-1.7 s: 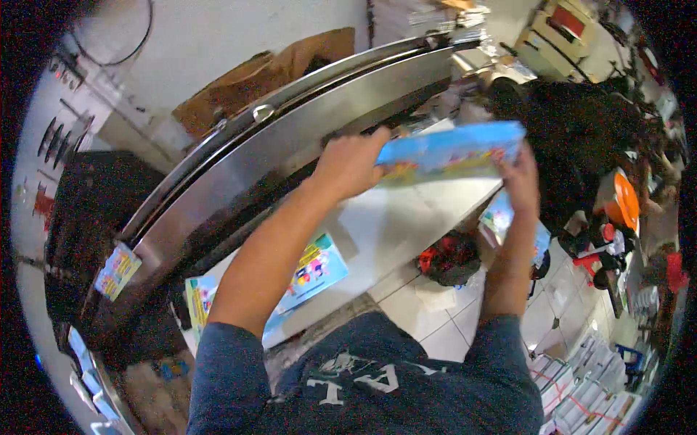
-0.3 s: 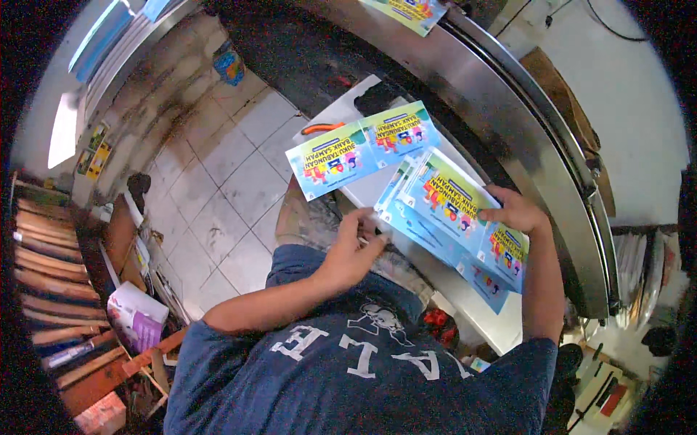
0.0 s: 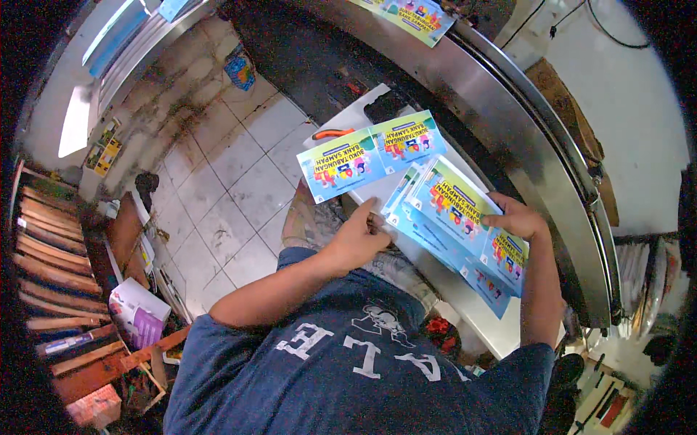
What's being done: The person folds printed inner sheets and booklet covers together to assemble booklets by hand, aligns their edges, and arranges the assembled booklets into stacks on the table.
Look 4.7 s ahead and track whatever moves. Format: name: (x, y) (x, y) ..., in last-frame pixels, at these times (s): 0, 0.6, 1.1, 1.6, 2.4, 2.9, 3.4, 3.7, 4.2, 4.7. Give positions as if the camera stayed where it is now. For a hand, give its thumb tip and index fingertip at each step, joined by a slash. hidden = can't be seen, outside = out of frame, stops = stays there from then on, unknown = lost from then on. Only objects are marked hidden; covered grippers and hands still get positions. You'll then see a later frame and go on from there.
thick stack of blue booklets: (462, 226) (471, 223) (554, 247) (564, 355) (542, 330) (539, 321) (541, 316) (535, 315) (525, 318) (525, 312)
left hand: (393, 237)/(385, 205) (445, 222)/(427, 181) (564, 222)/(562, 191) (534, 354)/(556, 320) (575, 277)/(558, 285) (552, 283)/(575, 263) (529, 282)/(554, 252) (516, 269)/(556, 241) (504, 262)/(534, 246) (513, 268)/(543, 247)
right hand: (483, 225)/(478, 205) (493, 216)/(482, 196) (563, 260)/(574, 227) (527, 354)/(546, 359) (523, 345)/(538, 338) (524, 357)/(533, 359) (504, 356)/(537, 364) (503, 355)/(528, 361) (501, 358)/(530, 365) (500, 353)/(524, 352)

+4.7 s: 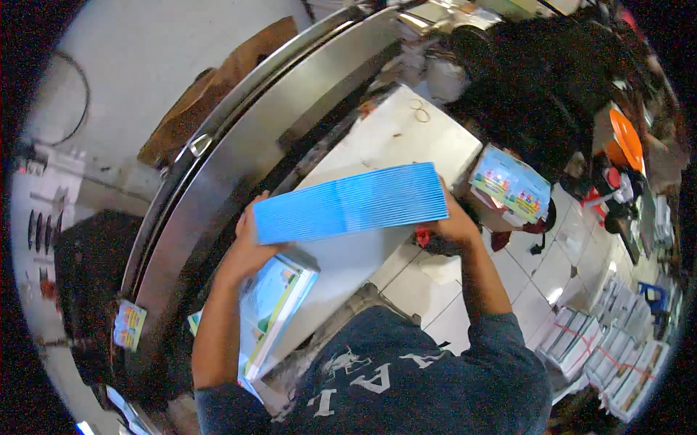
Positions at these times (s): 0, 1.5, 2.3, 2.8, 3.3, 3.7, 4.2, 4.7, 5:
thick stack of blue booklets: (348, 203) (241, 320) (223, 323) (223, 325) (211, 360) stops
blue booklet with white pages: hidden hidden hidden hidden (229, 346) (209, 355) (225, 312) (211, 325) (200, 370)
left hand: (289, 241)/(266, 197) (223, 345)/(225, 335) (221, 347)/(224, 338) (218, 334)/(219, 326) (213, 375)/(203, 367) (217, 372)/(198, 367) (241, 356)/(219, 345) (237, 357)/(215, 344) (216, 374)/(201, 370)
right hand: (417, 215)/(421, 170) (307, 296)/(313, 285) (264, 266)/(279, 245) (274, 268)/(288, 234) (284, 338)/(251, 317) (246, 329)/(239, 312) (208, 266)/(205, 256) (195, 278)/(188, 274) (232, 328)/(216, 325)

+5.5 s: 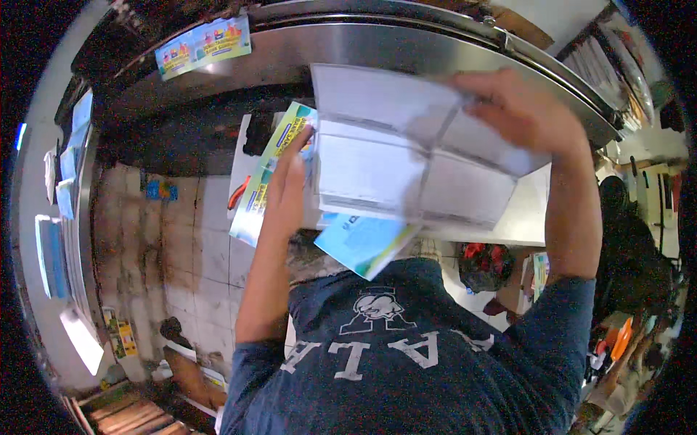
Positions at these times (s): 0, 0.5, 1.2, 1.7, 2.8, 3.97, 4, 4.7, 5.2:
thick stack of blue booklets: (368, 234) (388, 180) (420, 170) (441, 170) (408, 163) (308, 170) stops
blue booklet with white pages: (425, 147) (482, 75) (557, 111) (540, 197) stops
blue booklet with white pages: hidden hidden hidden hidden (391, 171) (412, 137) (412, 138) (401, 119) (379, 27)
left hand: (311, 157)/(305, 133) (361, 178)/(343, 130) (371, 146)/(379, 116) (362, 139)/(370, 111) (333, 134)/(334, 103) (379, 217)/(372, 185) (379, 217)/(372, 185) (370, 214)/(364, 180) (375, 220)/(373, 181)
right hand: (473, 107)/(449, 83) (555, 68)/(550, 52) (616, 122)/(615, 102) (531, 219)/(535, 201) (413, 217)/(411, 174) (402, 75)/(404, 67) (402, 75)/(404, 68) (416, 57)/(403, 40) (391, 50)/(375, 31)

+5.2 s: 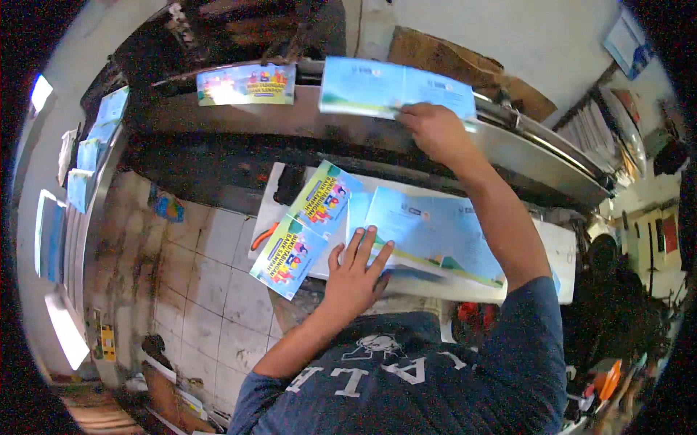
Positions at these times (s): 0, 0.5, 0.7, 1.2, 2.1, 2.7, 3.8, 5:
blue booklet with white pages: (397, 91) (378, 91) (378, 91) (378, 91) (378, 91) (378, 91) hidden hidden
blue booklet with white pages: (436, 231) (428, 230) (437, 236) (444, 209) (393, 97) (375, 95) (375, 95) hidden
blue booklet with white pages: hidden hidden hidden hidden (413, 222) (401, 231) (392, 93) (225, 89)
blue booklet with white pages: hidden hidden hidden hidden hidden hidden (415, 223) (447, 43)
left hand: (386, 278)/(389, 244) (378, 274)/(360, 235) (371, 271)/(355, 236) (381, 270)/(372, 240) (381, 267)/(367, 232) (373, 272)/(342, 236) (383, 269)/(368, 233) (376, 286)/(352, 247)
right hand: (415, 125)/(403, 106) (446, 274)/(446, 243) (471, 233)/(461, 216) (486, 177)/(480, 163) (432, 123)/(411, 106) (445, 258)/(436, 235) (434, 132)/(418, 117) (497, 41)/(489, 26)

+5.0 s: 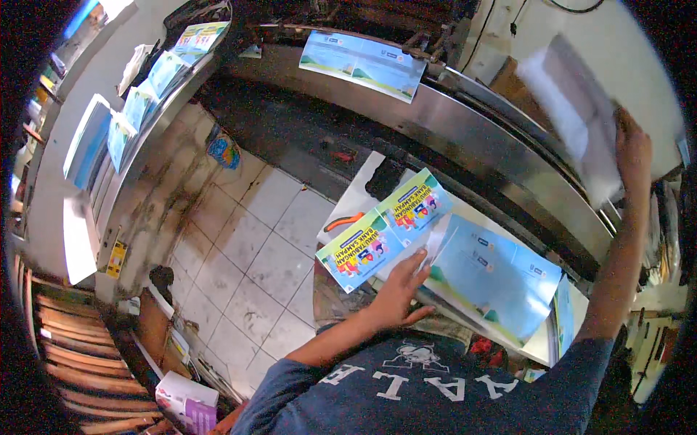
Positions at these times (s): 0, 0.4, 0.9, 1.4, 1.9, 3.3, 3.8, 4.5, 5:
thick stack of blue booklets: (490, 277) (481, 273) (520, 275) (494, 258) (489, 256) (542, 281) (536, 282) stops
blue booklet with white pages: (574, 114) (507, 128) (358, 69) stops
left hand: (432, 307)/(429, 265) (441, 283)/(449, 266) (454, 259)/(445, 237) (441, 211)/(430, 208) (460, 252)/(438, 210) (513, 258)/(488, 241) (501, 254)/(479, 238) (493, 255)/(480, 243) (494, 248)/(485, 240)
right hand: (607, 126)/(604, 109) (512, 157)/(503, 138) (503, 255)/(510, 239) (515, 251)/(507, 230) (511, 257)/(507, 230) (438, 334)/(456, 313) (448, 326)/(471, 301) (448, 330)/(471, 304) (506, 319)/(520, 313)

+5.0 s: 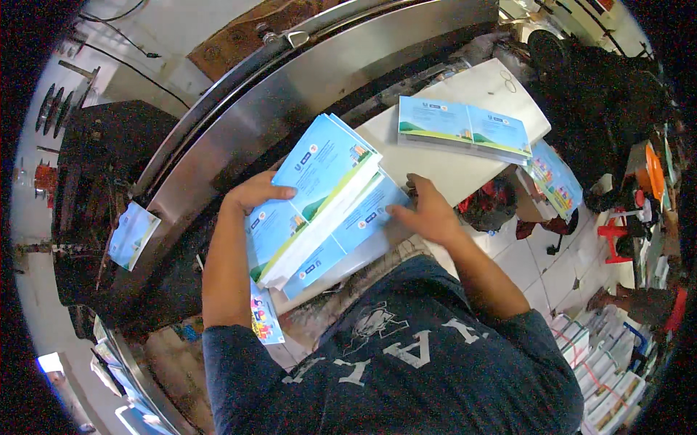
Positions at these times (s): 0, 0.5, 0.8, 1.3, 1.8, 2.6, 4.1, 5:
thick stack of blue booklets: (305, 201) (308, 198) (304, 199) (300, 202) (311, 218) (306, 228) (316, 230) (304, 232)
smaller stack of blue booklets: (343, 237) (345, 235) (449, 190) (465, 127) stops
left hand: (294, 198)/(302, 186) (291, 200)/(296, 182) (291, 201)/(295, 183) (289, 203)/(292, 183) (321, 244)/(295, 192) (264, 285)/(237, 233) (279, 245)/(257, 241) (305, 236)/(281, 212)
right hand: (392, 210)/(410, 179) (379, 205)/(389, 186) (522, 176)/(529, 152) (521, 134)/(526, 133) (412, 225)/(412, 158) (378, 213)/(371, 165) (369, 184)/(374, 167) (317, 229)/(298, 192)

